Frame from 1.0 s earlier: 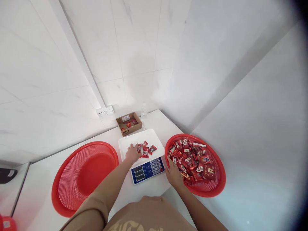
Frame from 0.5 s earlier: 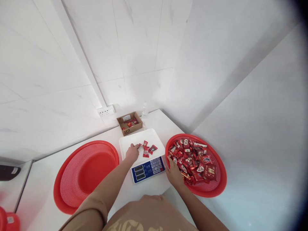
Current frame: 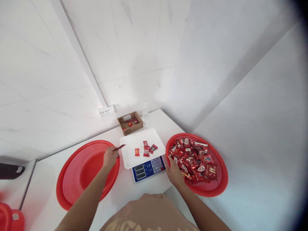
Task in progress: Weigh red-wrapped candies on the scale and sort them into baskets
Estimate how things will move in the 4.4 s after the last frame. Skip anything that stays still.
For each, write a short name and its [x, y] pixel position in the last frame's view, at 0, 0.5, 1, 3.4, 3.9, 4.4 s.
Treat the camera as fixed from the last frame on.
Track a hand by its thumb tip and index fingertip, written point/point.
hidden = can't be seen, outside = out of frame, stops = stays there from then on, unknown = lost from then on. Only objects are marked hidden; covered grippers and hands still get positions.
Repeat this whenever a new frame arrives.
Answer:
first handful of red-wrapped candies: [117, 149] [110, 159] [103, 170] stops
second handful of red-wrapped candies: [149, 149] [149, 149] [149, 149] [104, 179] stops
left hand: [117, 150]/[119, 149] [109, 160]/[106, 154] [152, 155]/[146, 143] [128, 163]/[128, 157] [131, 163]/[131, 158] [137, 163]/[138, 158]

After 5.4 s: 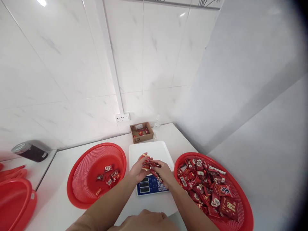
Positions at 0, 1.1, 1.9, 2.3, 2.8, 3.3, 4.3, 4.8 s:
left hand: [147, 156]/[147, 154] [151, 159]/[149, 155] [147, 158]/[148, 156] [140, 160]/[140, 159] [141, 159]/[140, 156] [146, 166]/[148, 159] [138, 174]/[140, 171] [138, 177]/[140, 174]
right hand: [151, 167]/[149, 161] [155, 146]/[155, 148] [153, 159]/[153, 157] [156, 163]/[157, 162] [157, 167]/[157, 161] [178, 179]/[177, 174] [183, 192]/[180, 189] [183, 193]/[180, 191]

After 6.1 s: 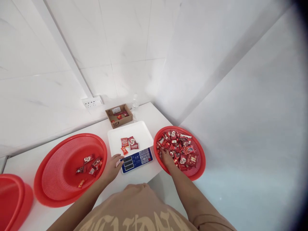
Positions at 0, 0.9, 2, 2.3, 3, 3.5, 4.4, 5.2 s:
handful of small red-wrapped candies: [161, 150] [140, 167] [133, 150] [132, 156] [128, 167] [132, 151] [136, 146] [136, 146]
red plastic mesh basket: [9, 202] [9, 202] [9, 202] [9, 202] [9, 202] [9, 202] [12, 195] [77, 172]
left hand: [122, 161]/[124, 159] [139, 155]/[141, 156] [122, 148]/[121, 147] [124, 160]/[124, 162] [130, 168]/[129, 171] [125, 165]/[124, 168] [84, 161]/[74, 155] [128, 155]/[129, 142]
right hand: [160, 157]/[160, 150] [136, 163]/[134, 155] [139, 152]/[140, 145] [139, 154]/[140, 147] [129, 167]/[132, 169] [134, 151]/[137, 152] [144, 149]/[143, 146] [139, 153]/[139, 151]

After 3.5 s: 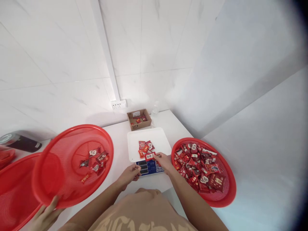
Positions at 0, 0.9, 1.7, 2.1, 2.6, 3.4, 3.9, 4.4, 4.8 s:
handful of red and orange candy packets: [145, 146] [145, 146] [145, 146] [142, 148] [128, 147] [117, 154] stops
handful of small red-wrapped candies: [150, 155] [153, 151] [153, 151] [153, 151] [153, 151] [151, 151] [152, 149] [147, 147] [147, 148]
red plastic mesh basket: [18, 191] [62, 168] [101, 163] stops
left hand: [143, 167]/[141, 170] [107, 154]/[99, 147] [144, 158]/[147, 145] [142, 148]/[144, 147] [126, 145]/[128, 146] [146, 153]/[145, 152] [139, 155]/[136, 154] [141, 152]/[144, 149] [141, 152]/[143, 150]
right hand: [152, 155]/[154, 157] [161, 156]/[161, 153] [157, 159]/[156, 157] [159, 161]/[158, 159] [155, 158]/[155, 156] [146, 157]/[148, 159] [159, 153]/[157, 149] [149, 149]/[149, 140] [149, 148]/[149, 142]

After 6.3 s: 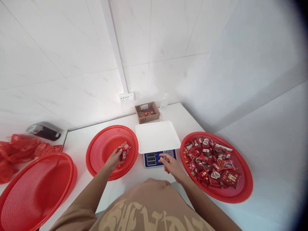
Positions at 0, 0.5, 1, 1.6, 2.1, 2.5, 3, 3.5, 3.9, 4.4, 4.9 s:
handful of small red-wrapped candies: [123, 155] [129, 155] stops
handful of red patterned candies: hidden hidden hidden hidden hidden [192, 161] [199, 162] [205, 158] [164, 146] [153, 140] [154, 142]
left hand: [123, 148]/[124, 149] [117, 150]/[117, 149] [121, 152]/[121, 151] [121, 150]/[121, 147] [144, 148]/[144, 145] [146, 152]/[147, 149] [148, 153]/[149, 151] [155, 155]/[154, 154] [163, 146]/[162, 144] [148, 141]/[146, 138] [151, 146]/[147, 139]
right hand: [161, 158]/[159, 156] [162, 157]/[161, 155] [165, 157]/[163, 155] [189, 158]/[187, 156] [186, 161]/[188, 152] [193, 162]/[190, 160] [193, 167]/[196, 159] [201, 156]/[201, 153] [162, 142]/[163, 142] [156, 141]/[158, 136] [161, 136]/[162, 135]

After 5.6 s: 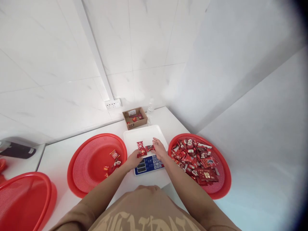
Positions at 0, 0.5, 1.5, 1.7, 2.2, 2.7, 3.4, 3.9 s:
handful of red patterned candies: [143, 150] [145, 148] [144, 143] stops
red-wrapped candy: hidden hidden hidden hidden [183, 161] [178, 165] [157, 149] [139, 151]
left hand: [141, 158]/[144, 152] [140, 158]/[143, 153] [146, 151]/[145, 144] [144, 152]/[144, 145] [135, 160]/[137, 157] [138, 163]/[141, 161] [137, 165]/[139, 162] [131, 164]/[134, 161]
right hand: [153, 141]/[152, 138] [154, 136]/[152, 134] [182, 174]/[180, 168] [183, 175]/[180, 169] [184, 163]/[182, 159] [177, 163]/[177, 162] [158, 143]/[158, 144] [172, 152]/[171, 150]

